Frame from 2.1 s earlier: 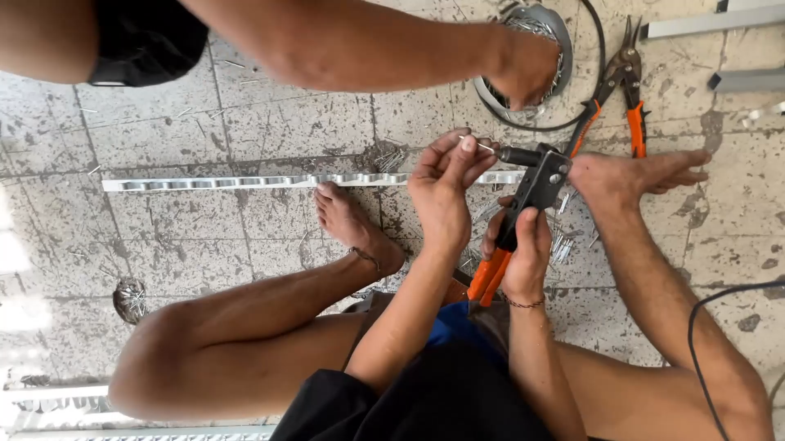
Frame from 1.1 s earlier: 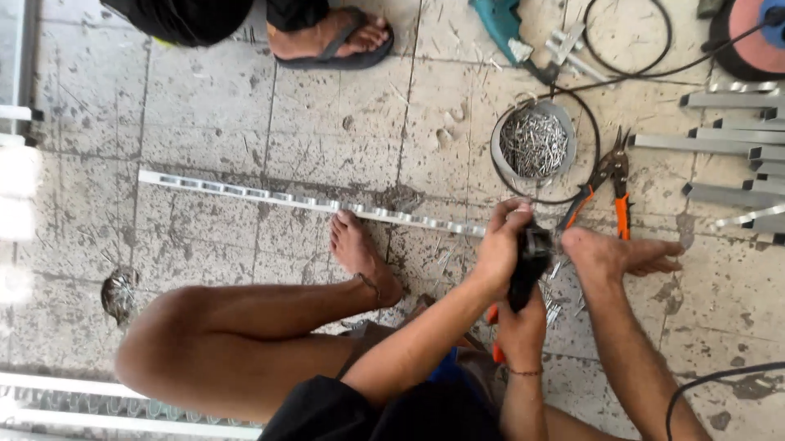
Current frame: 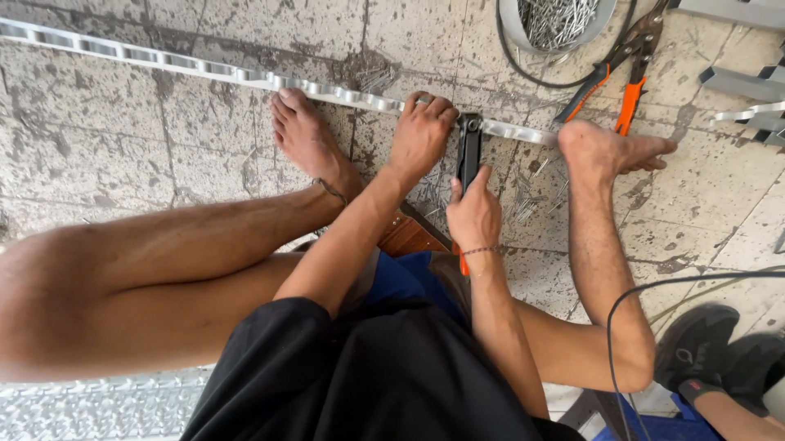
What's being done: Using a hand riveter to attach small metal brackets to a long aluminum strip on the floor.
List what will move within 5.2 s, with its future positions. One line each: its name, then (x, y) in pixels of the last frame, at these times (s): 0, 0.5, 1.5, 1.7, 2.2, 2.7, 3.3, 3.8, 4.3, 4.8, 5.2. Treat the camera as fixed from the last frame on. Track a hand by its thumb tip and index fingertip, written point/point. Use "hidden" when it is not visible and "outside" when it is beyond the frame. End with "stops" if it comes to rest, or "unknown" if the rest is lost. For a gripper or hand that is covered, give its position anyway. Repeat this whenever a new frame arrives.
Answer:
hand riveter with orange handles: (467, 174) (465, 198) (483, 180) (478, 179) (479, 180) (490, 189) (471, 173) (470, 178) (474, 157) (473, 188) (481, 178)
long aluminum strip with brackets: (294, 86) (253, 95) stops
left hand: (450, 121)/(452, 116) (482, 122)/(478, 145) (473, 99)/(499, 133) (478, 112)/(500, 141) (261, 82)/(278, 83) (489, 109)/(512, 139) (476, 113)/(498, 137) (481, 117)/(500, 142) (501, 183)/(474, 186) (488, 120)/(488, 144) (487, 112)/(486, 134)
right hand: (455, 179)/(469, 174) (672, 153)/(650, 165) (762, 61)/(744, 57) (745, 63)/(731, 55) (635, 48)/(633, 38) (598, 90)/(593, 85) (465, 206)/(466, 210) (456, 209)/(460, 210) (469, 202)/(466, 206) (472, 234)/(482, 249) (460, 210)/(461, 220)

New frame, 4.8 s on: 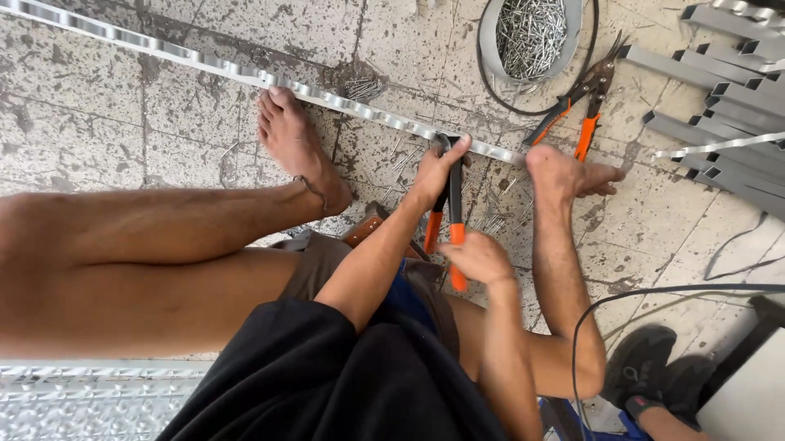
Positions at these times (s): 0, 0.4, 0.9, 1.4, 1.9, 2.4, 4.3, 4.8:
hand riveter with orange handles: (451, 203) (459, 195) (463, 188) (482, 222) (505, 225) (503, 230) hidden hidden
blind rivet: hidden hidden hidden hidden hidden hidden (510, 191) (507, 210)
left hand: (469, 141)/(467, 164) (468, 133)/(465, 155) (470, 134)/(476, 160) (463, 137)/(479, 163) (511, 43)/(511, 45) (495, 37)/(499, 35) (493, 193)/(498, 187) (490, 210)/(495, 206)
right hand: (449, 247)/(458, 263) (437, 224)/(438, 235) (450, 217)/(448, 228) (457, 266)/(455, 272) (514, 253)/(486, 262) (519, 255)/(501, 279) unknown

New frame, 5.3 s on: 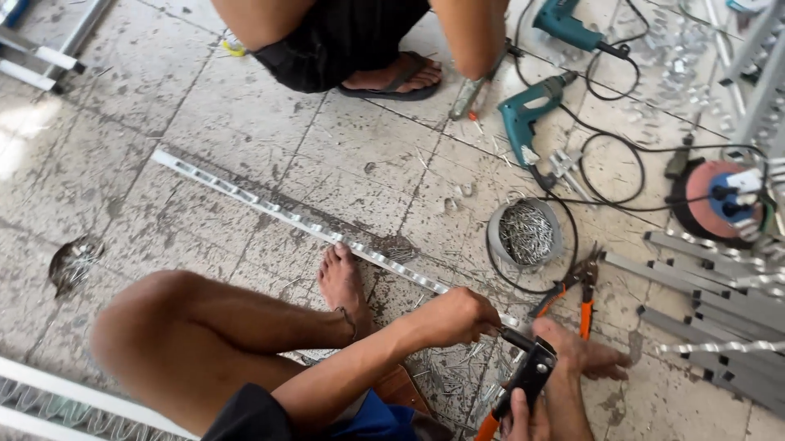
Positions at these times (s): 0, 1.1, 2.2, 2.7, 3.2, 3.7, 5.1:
hand riveter with orange handles: (521, 383) (526, 395) (447, 355) (482, 358) (479, 349) (471, 340) (477, 356)
long aluminum strip with brackets: (341, 240) (332, 238) (338, 241) (345, 244) (351, 246) (354, 249) (358, 249)
left hand: (491, 331)/(498, 325) (413, 281)/(425, 268) (443, 292)/(442, 289) (452, 296)/(459, 291) (463, 301)/(469, 298) (464, 302)/(470, 300) (501, 311)/(498, 336)
right hand: (523, 303)/(549, 282) (616, 386)/(607, 369) (421, 340)/(443, 327) (461, 347)/(467, 347) (470, 337)/(479, 339) (463, 333)/(478, 341) (455, 373)/(453, 384)

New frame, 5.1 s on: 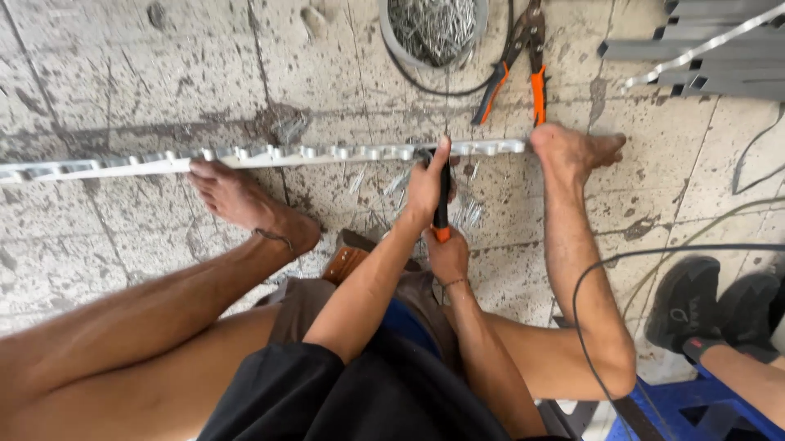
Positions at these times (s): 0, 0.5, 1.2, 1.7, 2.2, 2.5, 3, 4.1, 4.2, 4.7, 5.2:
hand riveter with orange handles: (442, 202) (442, 201) (443, 197) (423, 217) (440, 200) (447, 193) (434, 208) (453, 176) (447, 188) (440, 184) (440, 184)
left hand: (446, 140)/(456, 164) (441, 137)/(457, 164) (442, 134)/(450, 153) (419, 153)/(437, 176) (438, 143)/(454, 168) (433, 137)/(444, 159) (436, 149)/(441, 164) (444, 120)/(445, 152) (441, 122)/(443, 154) (464, 211)/(442, 226) (465, 211)/(440, 226)
right hand: (427, 229)/(430, 239) (431, 227)/(437, 235) (436, 231)/(448, 248) (502, 96)/(571, 45) (565, 101)/(618, 114) (548, 122)/(601, 127) (593, 105)/(615, 115) (511, 154)/(516, 141) (445, 232)/(451, 232) (436, 227)/(432, 231) (433, 230)/(434, 241)

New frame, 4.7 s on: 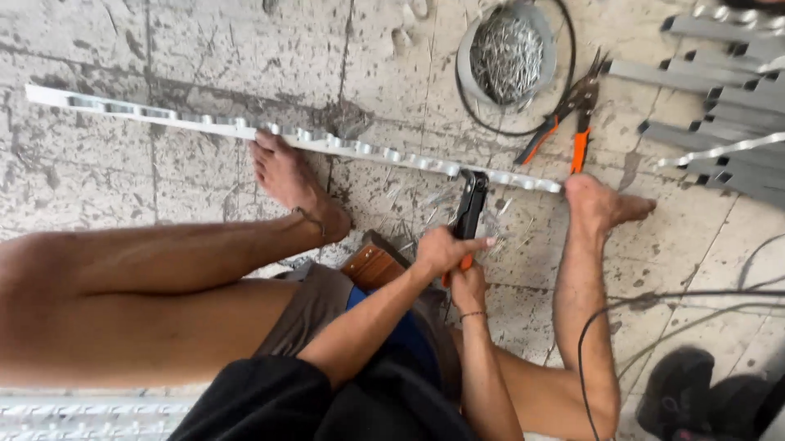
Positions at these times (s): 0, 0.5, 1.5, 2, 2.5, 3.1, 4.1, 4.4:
hand riveter with orange handles: (466, 223) (467, 222) (511, 319) (510, 348) (534, 342) (547, 262) (522, 275) (486, 254)
blind rivet: hidden hidden hidden hidden hidden (548, 199) (523, 209) hidden
right hand: (453, 261)/(448, 265) (450, 264)/(449, 274) (493, 336)/(503, 296) (510, 349)/(493, 310) (526, 362)/(495, 332) (554, 267)/(510, 261) (495, 281)/(487, 265) (460, 275)/(475, 265)

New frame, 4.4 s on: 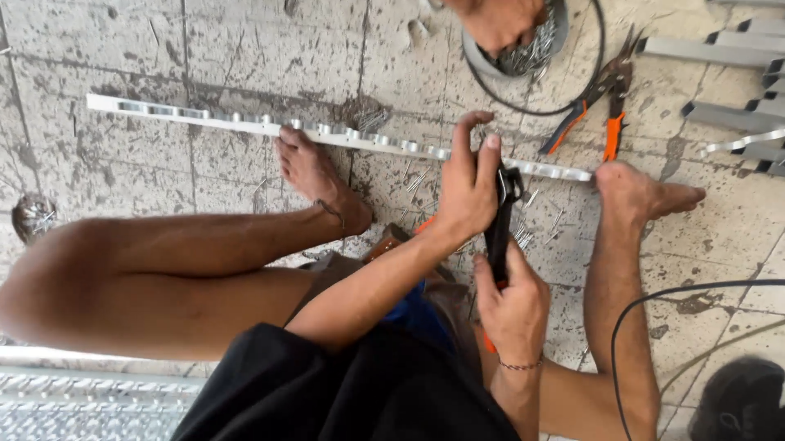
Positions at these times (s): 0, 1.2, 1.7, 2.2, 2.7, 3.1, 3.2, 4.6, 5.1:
hand riveter with orange handles: (498, 239) (457, 203) (452, 198) (448, 203) (463, 205) (464, 200) (464, 200) (465, 211) (462, 211)
long aluminum strip with brackets: (337, 136) (322, 142) (311, 127) stops
left hand: (498, 144)/(494, 123) (439, 167)/(440, 156) (461, 169)/(456, 179) (454, 134)/(461, 171) (474, 134)/(477, 172) (475, 137)/(479, 174) (475, 139)/(479, 173) (460, 144)/(473, 176) (452, 144)/(475, 177)
right hand: (473, 261)/(489, 251) (444, 204)/(457, 205) (441, 201)/(459, 197) (434, 230)/(439, 243) (444, 233)/(443, 244) (739, 157)/(744, 172) (740, 156)/(750, 171) (686, 145)/(718, 160) (712, 151)/(719, 184)

